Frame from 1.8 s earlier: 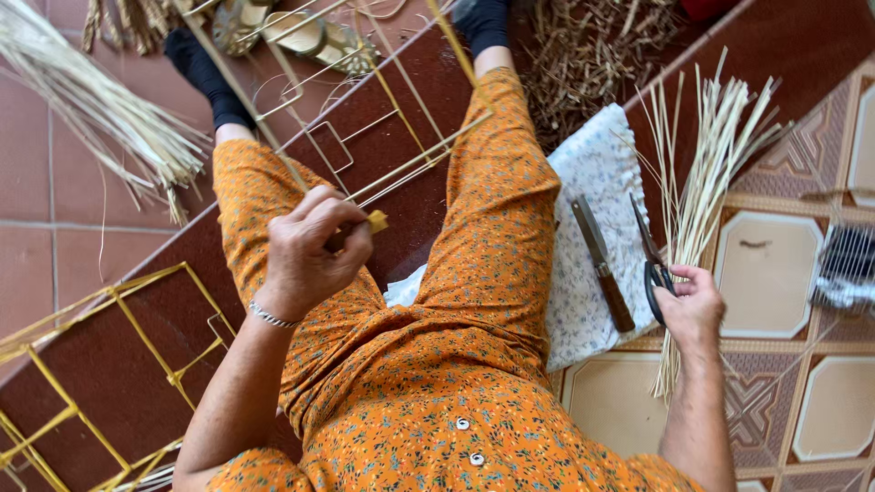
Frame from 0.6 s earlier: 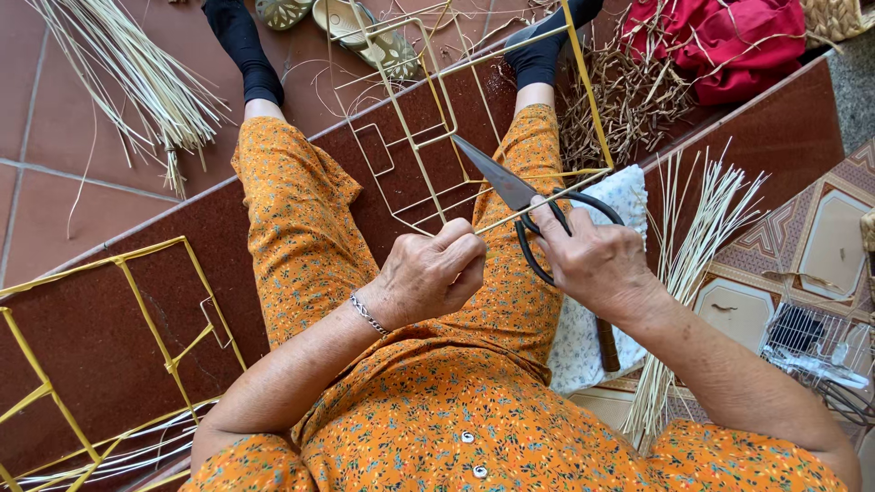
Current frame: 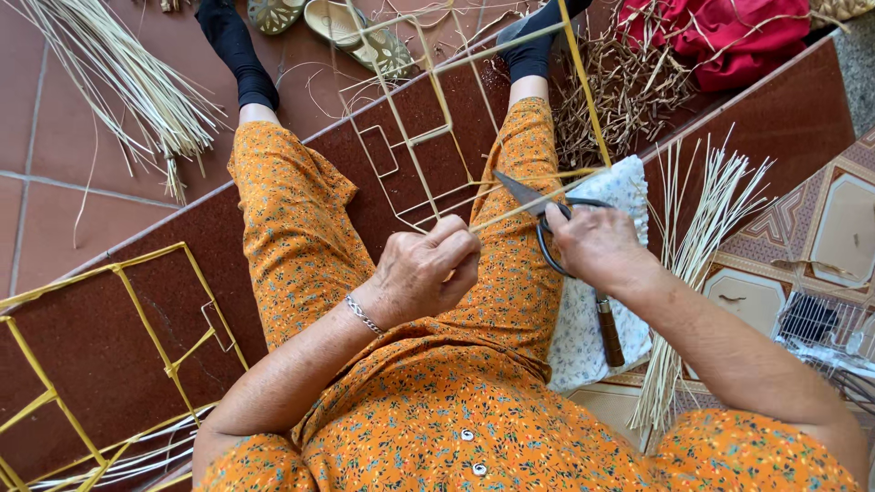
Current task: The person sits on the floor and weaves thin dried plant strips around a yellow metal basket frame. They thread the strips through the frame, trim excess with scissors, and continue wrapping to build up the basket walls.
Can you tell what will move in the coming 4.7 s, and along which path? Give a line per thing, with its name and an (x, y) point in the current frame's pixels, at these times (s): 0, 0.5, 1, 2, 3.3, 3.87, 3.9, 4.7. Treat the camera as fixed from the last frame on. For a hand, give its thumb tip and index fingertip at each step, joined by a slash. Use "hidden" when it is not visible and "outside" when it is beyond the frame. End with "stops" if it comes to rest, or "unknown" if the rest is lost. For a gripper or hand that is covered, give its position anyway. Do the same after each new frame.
black-handled scissors: (547, 209) (552, 215) (623, 299) (564, 205) (601, 290) (680, 303) stops
yellow wire basket frame: (472, 102) (483, 104) (506, 95) (513, 93) (542, 85) (542, 85) (542, 85) (513, 52)
roll of yellow tape: hidden hidden hidden (483, 244) (497, 239) (513, 257) (513, 256) (554, 215)
left hand: (470, 255)/(469, 252) (476, 254)/(477, 249) (473, 248)/(475, 245) (474, 245)/(474, 244) (490, 251)/(495, 240) (507, 263)/(511, 254) (507, 263)/(511, 254) (549, 237)/(562, 193)
right hand: (562, 222)/(552, 204) (561, 242)/(559, 215) (636, 334)/(644, 302) (572, 247)/(577, 215) (576, 324)/(591, 317) (528, 264)/(539, 252) (528, 262)/(540, 252) (609, 166)/(614, 170)

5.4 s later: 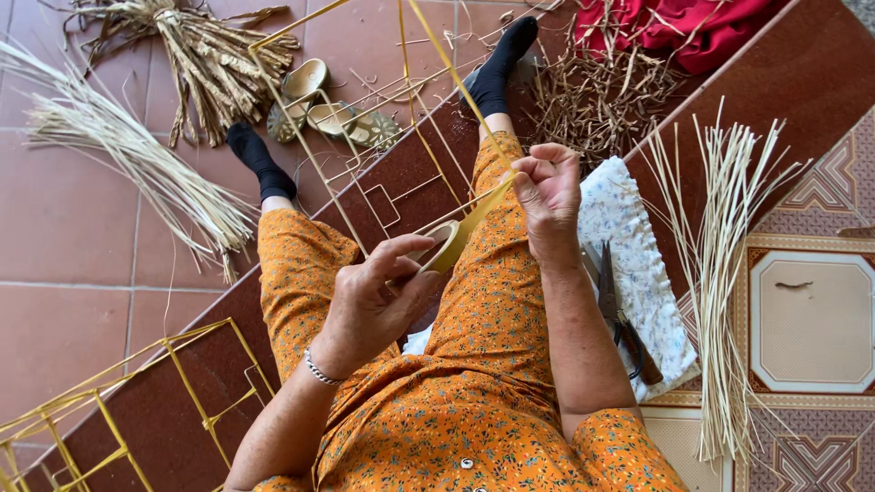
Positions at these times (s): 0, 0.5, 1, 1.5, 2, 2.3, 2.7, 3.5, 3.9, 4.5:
yellow wire basket frame: (383, 116) (381, 129) (372, 128) (366, 134) (350, 138) (343, 140) (341, 136) (334, 141) (336, 139) (321, 143)
roll of yellow tape: (437, 249) (339, 279) (348, 254) hidden hidden hidden hidden hidden hidden hidden
left hand: (434, 278)/(426, 241) (363, 274)/(339, 266) (363, 265)/(362, 244) (376, 262)/(363, 261) (406, 266)/(395, 262) (413, 260)/(402, 256) (416, 257)/(403, 255) (421, 261)/(405, 254) stops
right hand: (513, 175)/(534, 150) (511, 176)/(530, 167) (506, 180)/(500, 183) (492, 190)/(490, 183) (481, 154)/(484, 143) (476, 173)/(468, 182) (442, 190)/(425, 192) (424, 215)/(403, 228) (482, 126)/(459, 132) (482, 115)/(474, 115)

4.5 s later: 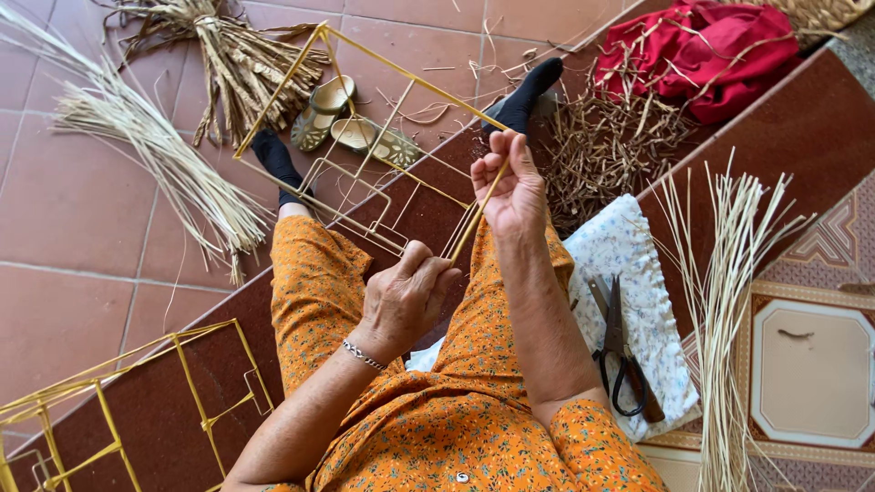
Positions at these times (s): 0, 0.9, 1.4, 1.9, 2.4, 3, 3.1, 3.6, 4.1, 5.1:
yellow wire basket frame: (372, 150) (374, 153) (385, 156) (393, 167) (401, 186) (403, 182) (404, 186) (404, 176) (413, 184) (410, 175)
roll of yellow tape: hidden (448, 260) (442, 275) (467, 286) (508, 268) (490, 264) (485, 267) (443, 262) (317, 278) (279, 255)
left hand: (458, 272)/(447, 267) (449, 269)/(454, 238) (445, 312)/(434, 297) (465, 329)/(468, 303) (504, 298)/(497, 278) (497, 294)/(481, 281) (492, 290)/(476, 278) (450, 281)/(417, 277) (332, 275)/(335, 283) (313, 253)/(283, 240)
right hand: (523, 138)/(514, 137) (464, 239)/(449, 246) (475, 238)/(465, 257) (504, 214)/(498, 232) (534, 206)/(517, 230) (520, 231)/(511, 228) (523, 231)/(514, 228) (523, 228)/(515, 230) (530, 228)/(524, 229) (533, 211)/(529, 214)

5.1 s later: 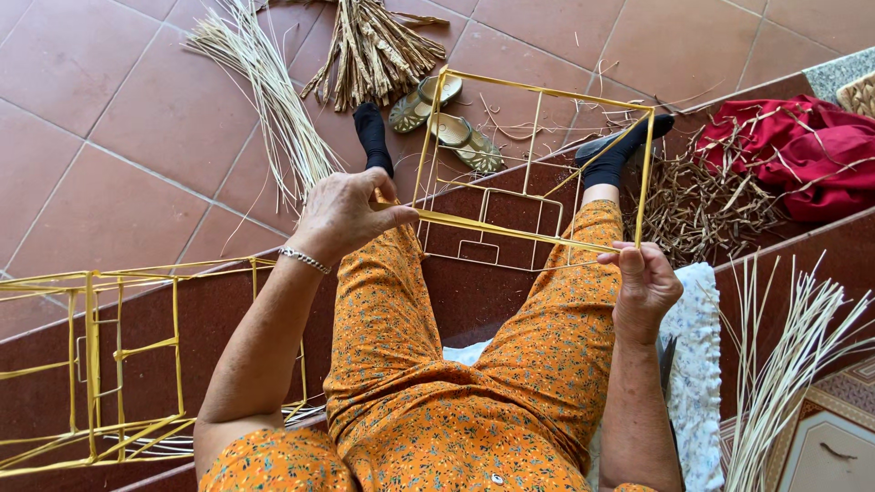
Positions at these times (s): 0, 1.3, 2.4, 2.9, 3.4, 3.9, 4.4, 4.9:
roll of yellow tape: (383, 208) (407, 262) stops
left hand: (415, 217)/(389, 196) (482, 287)/(485, 276) (487, 272)/(489, 262) (498, 278)/(484, 274) (497, 280)/(473, 281) stops
right hand: (627, 247)/(619, 249) (613, 197)/(609, 192) (548, 227)/(542, 236) (546, 236)/(534, 239) (551, 232)/(542, 234) (534, 240)/(517, 235) (524, 247)/(514, 233) (549, 224)/(548, 215)

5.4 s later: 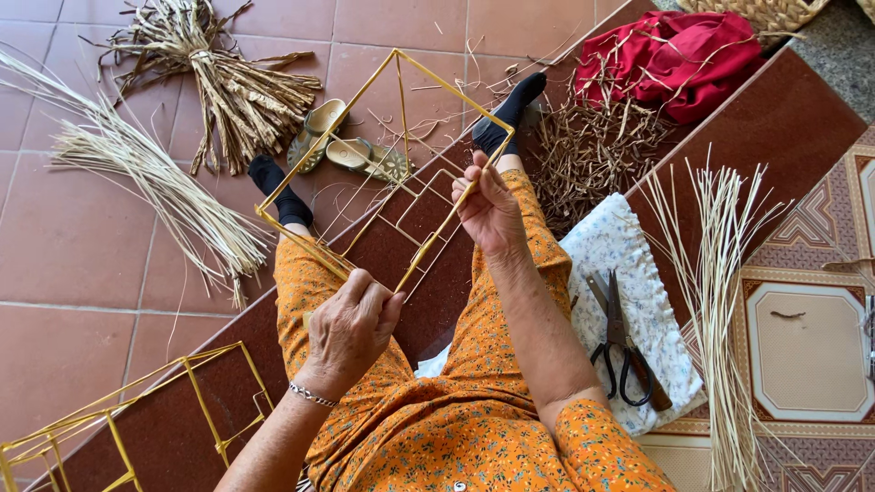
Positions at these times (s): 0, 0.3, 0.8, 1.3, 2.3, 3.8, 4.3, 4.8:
yellow wire basket frame: (388, 180) (389, 180) (390, 180) (386, 182) (379, 170) (373, 195) (346, 205) (329, 203)
roll of yellow tape: (310, 320) (310, 321) (308, 320) (307, 325) (304, 324) (349, 357) (371, 341) (381, 333)
left hand: (402, 295)/(386, 302) (402, 298)/(386, 304) (401, 298)/(383, 306) (400, 301)/(384, 307) (397, 298)/(377, 312) (363, 365)/(348, 341) (386, 342)/(373, 327) (396, 342)/(383, 339)
right hand: (486, 169)/(478, 155) (484, 171)/(482, 162) (484, 171)/(480, 166) (502, 153)/(490, 154) (427, 252)/(411, 239) (400, 288)/(400, 285) (386, 290)/(405, 271) (360, 305)/(364, 305)

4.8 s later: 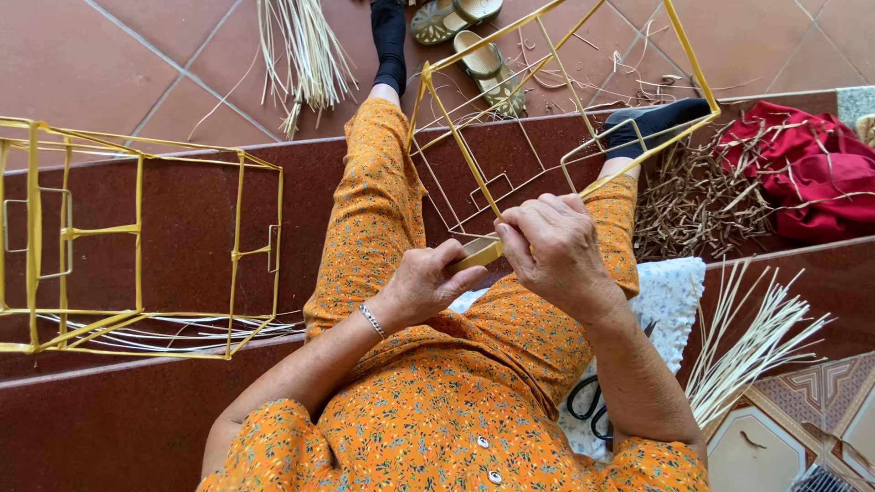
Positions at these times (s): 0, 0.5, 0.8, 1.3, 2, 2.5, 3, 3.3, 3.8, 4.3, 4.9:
yellow wire basket frame: (547, 109) (620, 85) (561, 62) (549, 112) (541, 121) (546, 121) (550, 117) (550, 118) (566, 126) (568, 131) (572, 117)
roll of yellow tape: (469, 256) (522, 198) (642, 193) (612, 201) (451, 158) (364, 142) (366, 137) (379, 147) (437, 236) (466, 239) (461, 227)
left hand: (480, 273)/(465, 261) (506, 227)/(519, 210) (616, 179)/(631, 185) (611, 197)/(602, 201) (438, 132)/(432, 149) (392, 137)/(367, 134) (397, 138)/(365, 130) (397, 142)/(392, 131) (450, 218)/(442, 217) (477, 227)/(465, 228) (472, 214)/(459, 215)
right hand: (497, 225)/(502, 226) (625, 145)/(618, 149) (703, 178)/(694, 181) (660, 203)/(648, 201) (651, 204)/(648, 200) (651, 200)/(646, 199) (651, 202)/(647, 201) (660, 200)/(668, 209) (682, 142)/(705, 144) (688, 147)/(683, 148) (614, 159)/(622, 152)

